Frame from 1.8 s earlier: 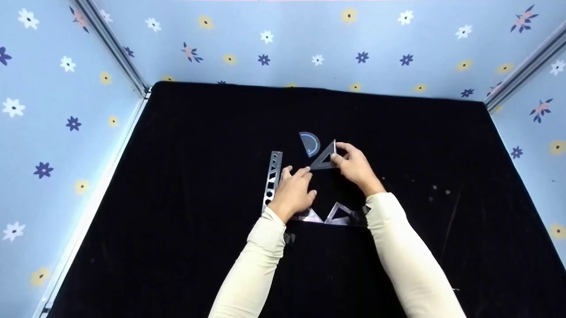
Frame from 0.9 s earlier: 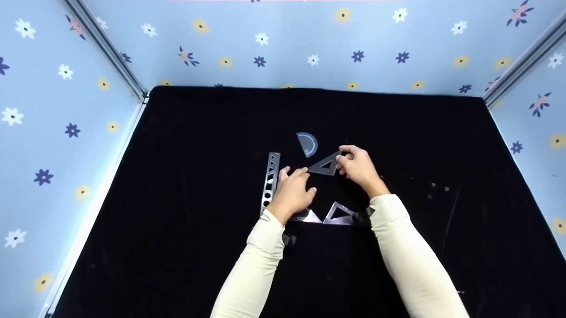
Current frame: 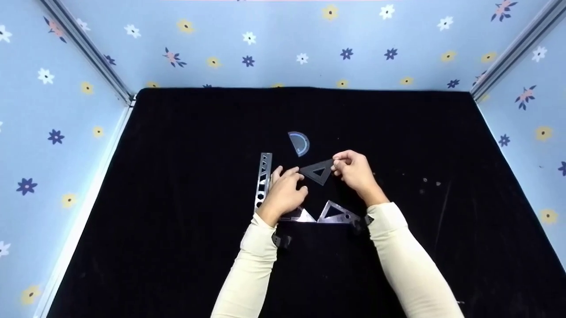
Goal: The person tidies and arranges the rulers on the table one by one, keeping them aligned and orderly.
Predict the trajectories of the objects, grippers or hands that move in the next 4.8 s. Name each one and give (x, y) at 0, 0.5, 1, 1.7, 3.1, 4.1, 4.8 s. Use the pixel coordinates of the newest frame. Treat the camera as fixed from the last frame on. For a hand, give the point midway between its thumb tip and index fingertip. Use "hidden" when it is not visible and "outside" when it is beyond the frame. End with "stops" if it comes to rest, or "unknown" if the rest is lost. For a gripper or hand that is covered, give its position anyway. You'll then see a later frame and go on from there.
clear gray triangle ruler: (319, 171) (318, 174) (327, 175) (344, 178) (371, 187) (384, 199) (390, 205)
left hand: (299, 179) (301, 178) (306, 177) (320, 179) (344, 195) (357, 208) (366, 217)
right hand: (328, 157) (328, 161) (337, 161) (356, 166) (387, 185) (401, 196) (406, 202)

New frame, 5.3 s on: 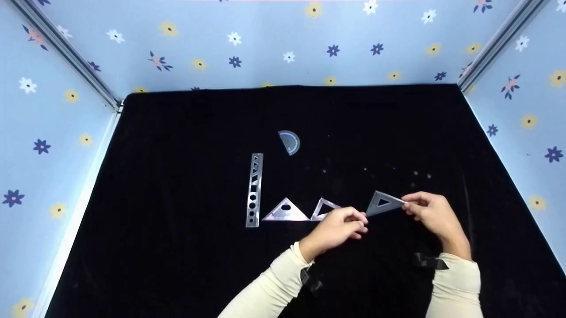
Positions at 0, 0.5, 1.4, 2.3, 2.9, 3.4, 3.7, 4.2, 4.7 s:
left hand: (358, 219) (359, 220) (359, 220) (358, 220) (356, 215) (343, 200) (334, 194) (310, 178) (303, 178)
right hand: (396, 199) (396, 199) (397, 196) (400, 192) (399, 191) (400, 191) (399, 190) (399, 190) (372, 184)

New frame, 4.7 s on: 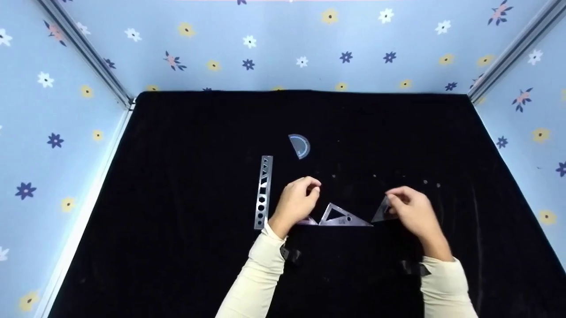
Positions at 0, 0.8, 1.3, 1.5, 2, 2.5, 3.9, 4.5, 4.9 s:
left hand: (313, 182) (303, 179) (302, 183) (301, 183) (301, 184) (301, 184) (289, 151) (289, 141) (289, 143)
right hand: (382, 191) (338, 173) (317, 163) (311, 163) (305, 160) (304, 157) (297, 160) stops

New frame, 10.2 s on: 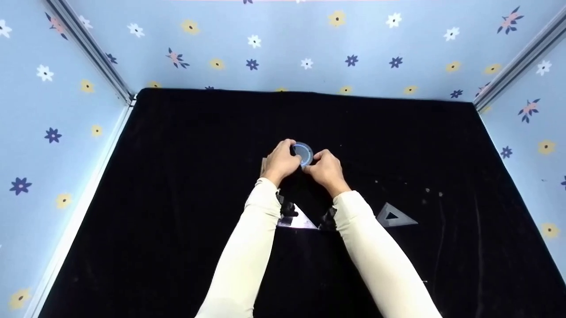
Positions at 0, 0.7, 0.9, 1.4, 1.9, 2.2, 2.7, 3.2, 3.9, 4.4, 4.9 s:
blue semicircular protractor: (303, 154) (304, 154) (304, 152) (301, 152) (297, 153) (294, 155) (292, 154) (298, 150) (318, 159) (330, 167) (339, 173)
left hand: (290, 145) (288, 135) (287, 133) (285, 134) (279, 140) (276, 144) (272, 147) (278, 147) (296, 156) (308, 166) (316, 173)
right hand: (303, 159) (302, 160) (302, 160) (302, 159) (300, 159) (299, 160) (297, 160) (306, 154) (327, 161) (339, 168) (349, 174)

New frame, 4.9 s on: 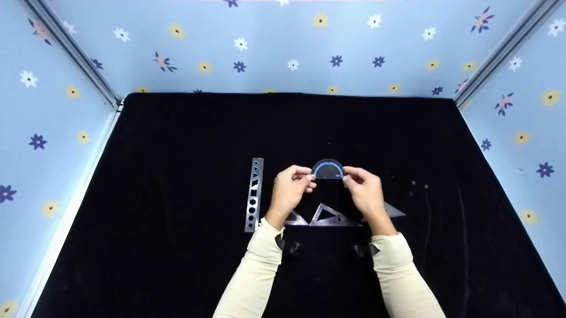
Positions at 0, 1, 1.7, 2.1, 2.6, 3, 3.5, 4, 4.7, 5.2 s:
blue semicircular protractor: (328, 170) (344, 179) (359, 186) (367, 188) (384, 187) (398, 188) (409, 194) (417, 198) (424, 204) (424, 205)
left hand: (306, 170) (322, 181) (338, 190) (345, 189) (361, 191) (375, 193) (386, 200) (399, 209) (404, 215) (405, 216)
right hand: (337, 170) (354, 176) (370, 182) (378, 188) (393, 187) (407, 188) (417, 192) (427, 196) (432, 200) (433, 201)

